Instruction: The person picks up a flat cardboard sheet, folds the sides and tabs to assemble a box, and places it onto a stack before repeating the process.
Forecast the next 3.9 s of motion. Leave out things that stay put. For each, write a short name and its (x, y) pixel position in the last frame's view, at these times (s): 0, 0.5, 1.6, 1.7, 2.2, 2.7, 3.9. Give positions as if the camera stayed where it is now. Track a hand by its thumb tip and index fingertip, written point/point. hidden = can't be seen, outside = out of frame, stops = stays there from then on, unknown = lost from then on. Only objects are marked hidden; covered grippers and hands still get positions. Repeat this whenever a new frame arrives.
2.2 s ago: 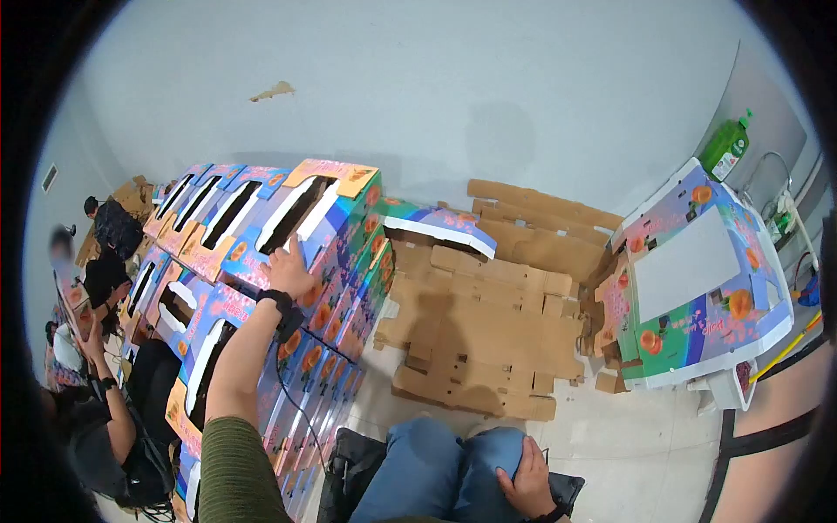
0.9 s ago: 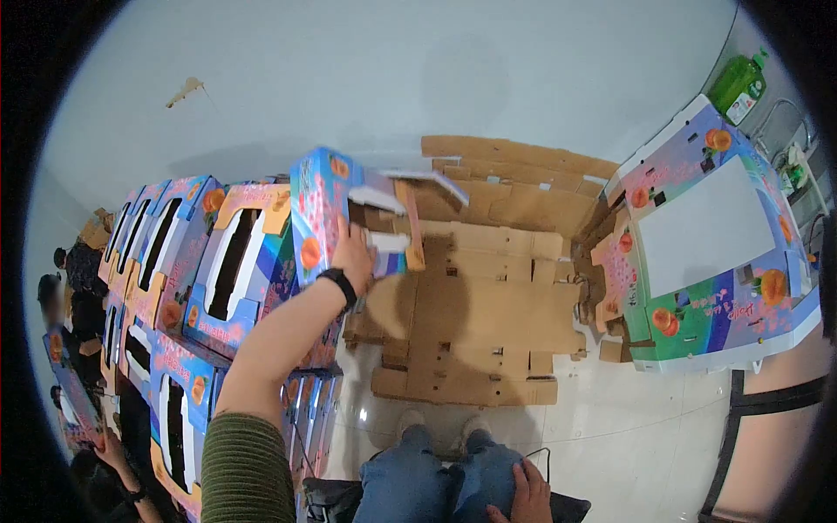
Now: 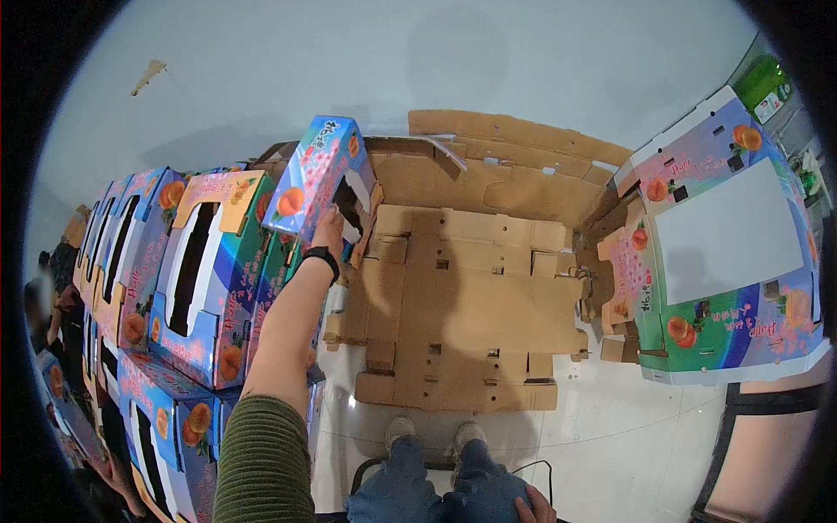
colorful peach-print cardboard box: (324, 180) (321, 182) (300, 193) (296, 194) (319, 178) (348, 152) (341, 176)
left hand: (332, 248)/(339, 225) (327, 237)/(334, 216) (323, 223)/(322, 188) (322, 213)/(291, 177) (332, 183)/(299, 160) (339, 134)/(315, 108) (320, 167)/(339, 142)

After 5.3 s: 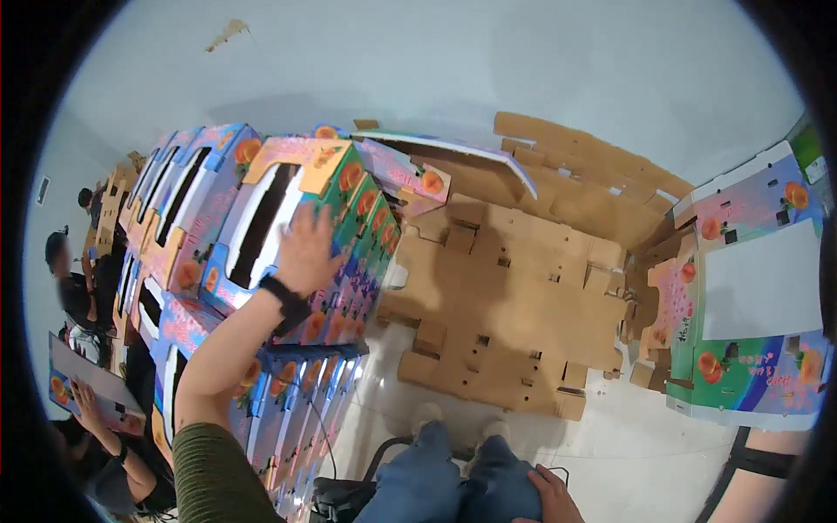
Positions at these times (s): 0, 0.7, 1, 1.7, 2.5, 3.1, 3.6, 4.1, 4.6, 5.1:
colorful peach-print cardboard box: (281, 222) (308, 189) (331, 221) (519, 469) (555, 413) (564, 401) (562, 411) outside outside outside
stack of peach-print boxes: (356, 275) (356, 275) (356, 275) (356, 275) (306, 248) (311, 228) (318, 214) (315, 222) stops
left hand: (339, 259)/(325, 207) (309, 276)/(310, 213) (323, 316)/(327, 250) outside (332, 328)/(327, 328) (304, 306)/(314, 302) (323, 285)/(326, 283) outside outside outside
right hand: outside/(531, 474) outside/(533, 481) outside/(535, 483) (648, 517)/(633, 482) (635, 510)/(626, 485) (630, 504)/(619, 482) (631, 504)/(625, 481) outside outside outside

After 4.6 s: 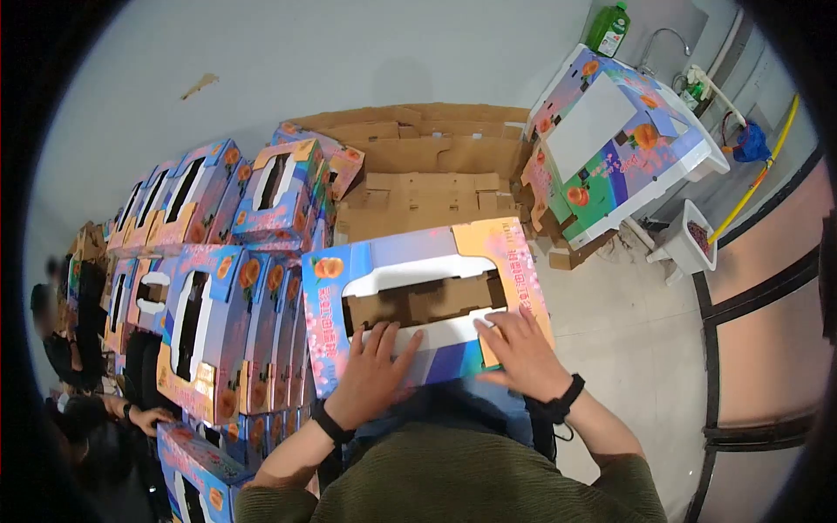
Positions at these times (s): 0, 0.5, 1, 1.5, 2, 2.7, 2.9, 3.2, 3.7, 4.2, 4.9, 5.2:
colorful peach-print cardboard box: (425, 307) (424, 326) (424, 324) (421, 324) (421, 326) (418, 323) (421, 320) (416, 324) (404, 327) (421, 318) (404, 343) (381, 318)
left hand: (411, 392)/(420, 336) (401, 405)/(415, 353) (358, 305)/(353, 256) (347, 294)/(335, 253) (383, 412)/(376, 390) (237, 392)/(241, 363) (244, 381)/(246, 368) (255, 381)/(248, 372) (302, 305)/(308, 282) (337, 274)/(316, 257) (327, 464)/(338, 439) (285, 402)/(298, 378)
right hand: (481, 381)/(483, 328) (510, 401)/(519, 355) (470, 401)/(480, 339) (469, 401)/(479, 339) (470, 401)/(481, 340) (624, 346)/(611, 324) (608, 349)/(598, 346) (585, 352)/(582, 360) (560, 268)/(557, 248) (508, 258)/(513, 237) (533, 463)/(524, 432) (585, 396)/(552, 373)

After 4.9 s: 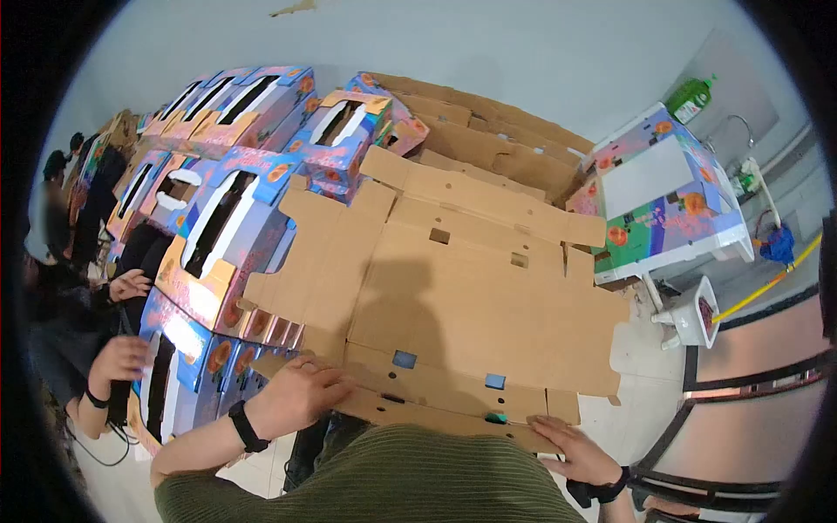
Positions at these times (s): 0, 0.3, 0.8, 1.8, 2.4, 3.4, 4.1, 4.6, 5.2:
colorful peach-print cardboard box: (451, 307) (447, 273) (487, 185) (468, 208) (465, 207) (459, 214) (456, 211) (464, 222) (461, 219)
left hand: (331, 410)/(353, 386) (327, 326)/(354, 304) (426, 95)/(451, 79) (413, 224)/(421, 216) (413, 253)/(414, 241) (378, 219)/(372, 207) (382, 212)/(384, 213) (381, 235)/(377, 236) (382, 248)/(385, 237)
right hand: (537, 458)/(535, 425) (605, 401)/(585, 370) (615, 189)/(602, 165) (522, 261)/(515, 247) (515, 280)/(512, 270) (537, 318)/(538, 318) (526, 324)/(527, 326) (519, 289)/(525, 286) (529, 271)/(526, 272)

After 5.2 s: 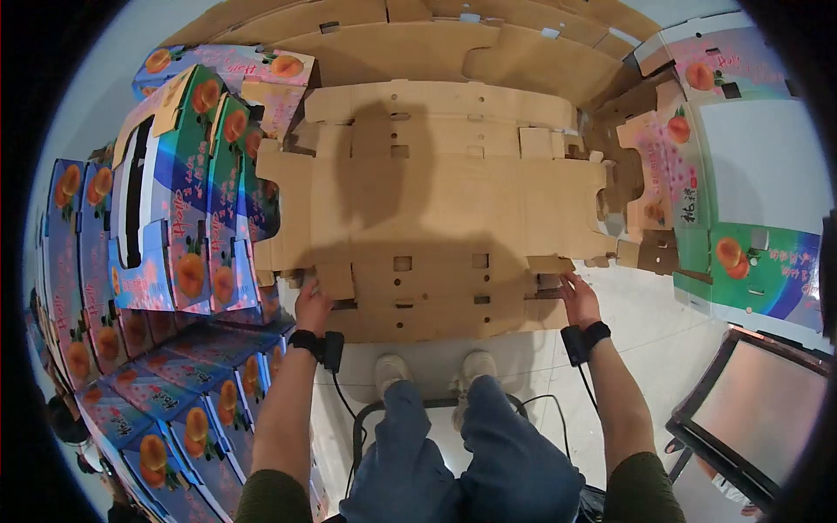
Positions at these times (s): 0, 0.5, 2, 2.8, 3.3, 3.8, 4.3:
colorful peach-print cardboard box: (131, 451) (131, 451) (131, 451) (146, 480) outside outside outside
left hand: (326, 294)/(322, 276) (323, 304)/(318, 286) (323, 399)/(318, 373) outside outside outside outside
right hand: (571, 276)/(563, 269) (553, 278)/(549, 271) (579, 355)/(583, 326) outside outside outside outside

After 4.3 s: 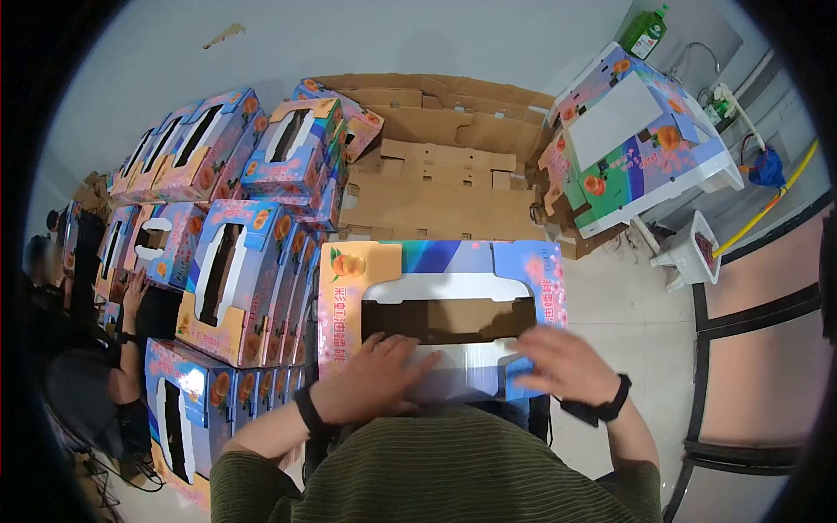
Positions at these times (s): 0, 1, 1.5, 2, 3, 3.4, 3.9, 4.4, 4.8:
colorful peach-print cardboard box: (445, 320) (443, 319) (440, 320) (442, 320) (445, 321) (441, 319) (441, 319) (444, 318) (443, 292)
left hand: (415, 402)/(433, 355) (398, 278)/(400, 242) (383, 265)/(377, 226) (404, 411)/(398, 388) (262, 366)/(273, 348) (259, 368)/(269, 326) (266, 332)/(259, 315) (309, 282)/(302, 234) (320, 220)/(312, 200)
right hand: (521, 382)/(515, 347) (517, 295)/(526, 232) (512, 297)/(518, 230) (508, 297)/(520, 228) (620, 375)/(612, 365) (605, 368)/(607, 366) (624, 338)/(628, 324) (592, 294)/(594, 276) (597, 229)/(595, 227)

